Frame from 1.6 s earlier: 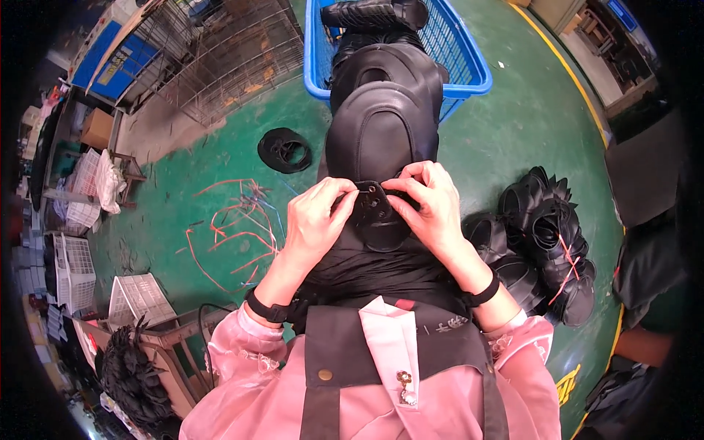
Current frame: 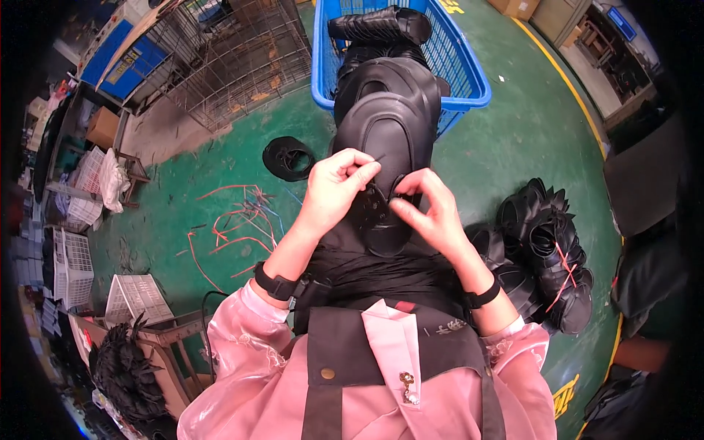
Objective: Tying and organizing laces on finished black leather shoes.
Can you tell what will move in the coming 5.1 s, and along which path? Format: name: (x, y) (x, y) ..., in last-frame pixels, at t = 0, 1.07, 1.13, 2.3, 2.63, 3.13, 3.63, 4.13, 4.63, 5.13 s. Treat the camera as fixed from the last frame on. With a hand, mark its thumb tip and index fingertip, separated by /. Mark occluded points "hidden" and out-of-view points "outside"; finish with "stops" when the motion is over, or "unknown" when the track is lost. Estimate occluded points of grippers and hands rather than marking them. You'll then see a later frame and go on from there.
black leather shoe upper: (385, 165) (396, 182) (394, 183) (401, 181) (396, 176) (405, 158) (394, 146) (391, 152) (392, 167) (392, 164)
black shoelace: (370, 167) (407, 156) (406, 156) (394, 152) (387, 151) (390, 239) (403, 259) (424, 188) (452, 176) (462, 170)
left hand: (381, 169)/(381, 167) (407, 156)/(399, 154) (407, 156)/(399, 155) (398, 158)/(394, 161) (390, 154)/(389, 157) (413, 176)/(410, 170) (419, 182)/(416, 180) (415, 191)/(417, 182) (381, 225)/(368, 191) (386, 225)/(374, 201)
right hand: (393, 204)/(402, 193) (399, 210)/(405, 206) (400, 212)/(406, 208) (409, 220)/(430, 196) (413, 220)/(430, 204) (442, 198)/(446, 180) (435, 207)/(442, 187) (430, 189)/(431, 183) (501, 168)/(503, 165) (525, 166)/(523, 159)

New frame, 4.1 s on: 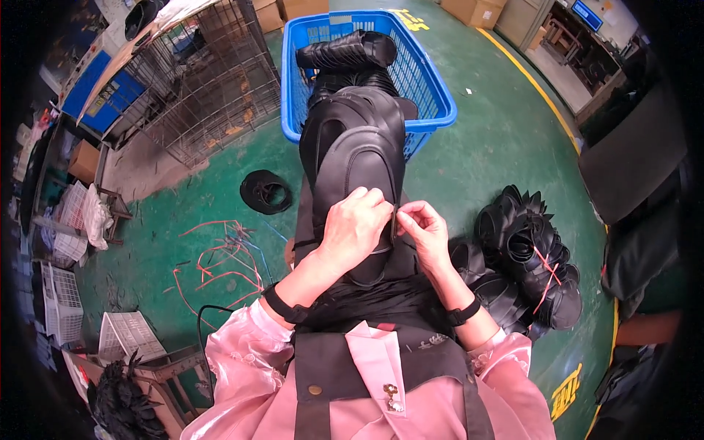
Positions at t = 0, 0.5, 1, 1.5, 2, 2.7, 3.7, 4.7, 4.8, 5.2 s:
black leather shoe upper: (361, 183) (362, 198) (362, 195) (367, 198) (367, 199) (366, 202) (360, 203) (358, 197) (355, 197) (362, 199)
black shoelace: (395, 214) (423, 199) (432, 192) (387, 216) (387, 221) (376, 224) (293, 211) (352, 218) (359, 218) (430, 229)
left hand: (386, 218)/(387, 210) (357, 254)/(341, 223) (361, 253)/(348, 232) (366, 248)/(372, 231) (368, 250)/(370, 236) (364, 238)/(363, 227) (187, 197)/(183, 183) (386, 240)/(391, 221) (390, 244)/(396, 223) (364, 245)/(362, 223)
right hand: (401, 214)/(402, 209) (470, 185)/(471, 182) (492, 181)/(490, 174) (393, 224)/(393, 209) (385, 232)/(394, 209) (381, 232)/(388, 209) (386, 246)/(403, 220) (399, 241)/(400, 235) (413, 233)/(415, 230) (492, 212)/(487, 211)

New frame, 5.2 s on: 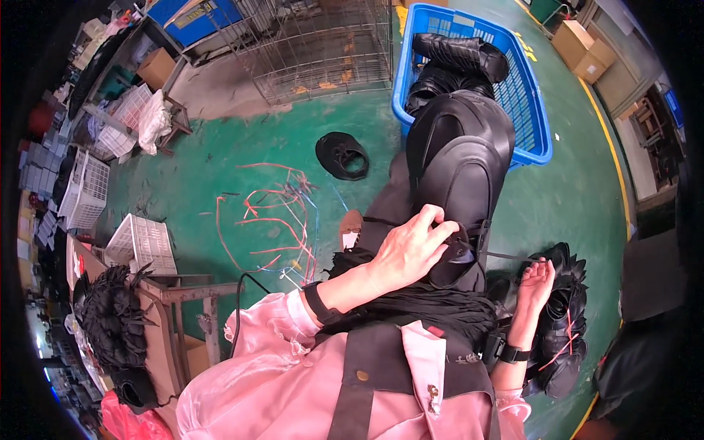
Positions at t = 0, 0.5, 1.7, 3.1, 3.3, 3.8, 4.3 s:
black leather shoe upper: (460, 203) (451, 211) (454, 205) (249, 130) (240, 150) (345, 160) (448, 179)
black shoelace: (489, 253) (441, 233) (447, 224) (270, 135) (260, 153) (343, 189) (444, 204)
left hand: (444, 247)/(453, 226) (401, 229)/(403, 217) (377, 179)/(386, 170) (221, 165)/(227, 139) (204, 189)/(215, 158) (287, 171)/(309, 158) (377, 185)/(392, 173)
right hand: (548, 261)/(544, 257) (468, 256)/(485, 238) (477, 244)/(478, 240) (406, 191)/(403, 181) (401, 199)/(395, 192) (426, 195)/(413, 165) (507, 203)/(491, 172)

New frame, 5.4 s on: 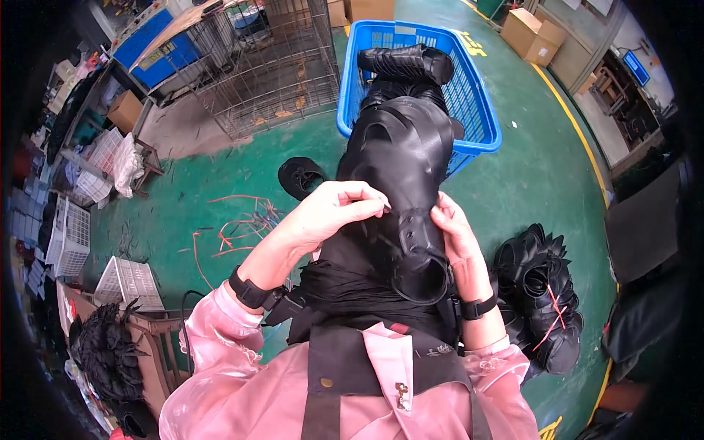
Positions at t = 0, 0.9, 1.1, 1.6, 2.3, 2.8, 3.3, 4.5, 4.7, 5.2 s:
black leather shoe upper: (405, 214) (412, 218) (412, 207) (426, 214) (424, 201) (528, 221) (493, 194) (537, 201) (416, 224) (484, 272)
black shoelace: (391, 214) (360, 220) (360, 198) (369, 155) (414, 223) (106, 197) (269, 227) (423, 224) (412, 238) (391, 264)
left hand: (380, 206)/(380, 213) (298, 216)/(300, 205) (286, 183)/(273, 180) (296, 124)/(289, 124) (412, 226)/(405, 223) (100, 192)/(105, 186) (255, 226)/(246, 225) (406, 236)/(414, 224) (370, 237)/(376, 198) (314, 272)/(317, 266)
right hand: (429, 212)/(421, 193) (452, 205)/(444, 185) (453, 201)/(443, 180) (472, 204)/(455, 186) (461, 207)/(460, 184) (551, 219)/(545, 211) (540, 203)/(521, 188) (520, 203)/(485, 177) (511, 220)/(466, 192) (541, 268)/(524, 243)

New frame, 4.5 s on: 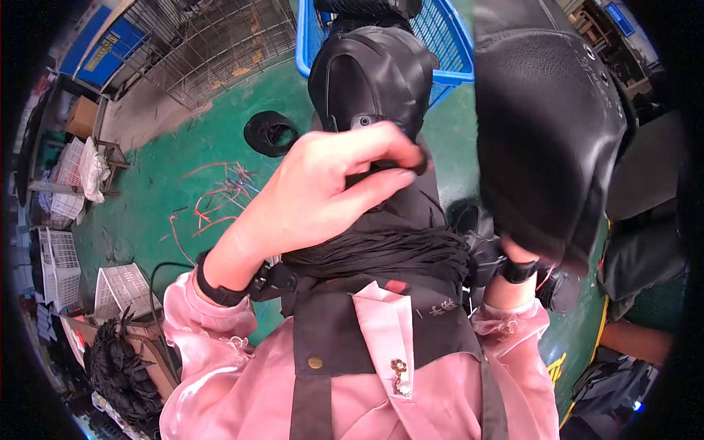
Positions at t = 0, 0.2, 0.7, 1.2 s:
black leather shoe upper: (544, 132) (405, 164) (484, 211) (539, 185)
black shoelace: (416, 163) (402, 182) (380, 212) hidden
left hand: (396, 180)/(405, 163) (351, 187)/(351, 137) (292, 237)/(294, 229) (325, 208)/(318, 195)
right hand: (525, 134)/(481, 104) (520, 154)/(462, 121) (546, 206)/(523, 178) (569, 205)/(548, 189)

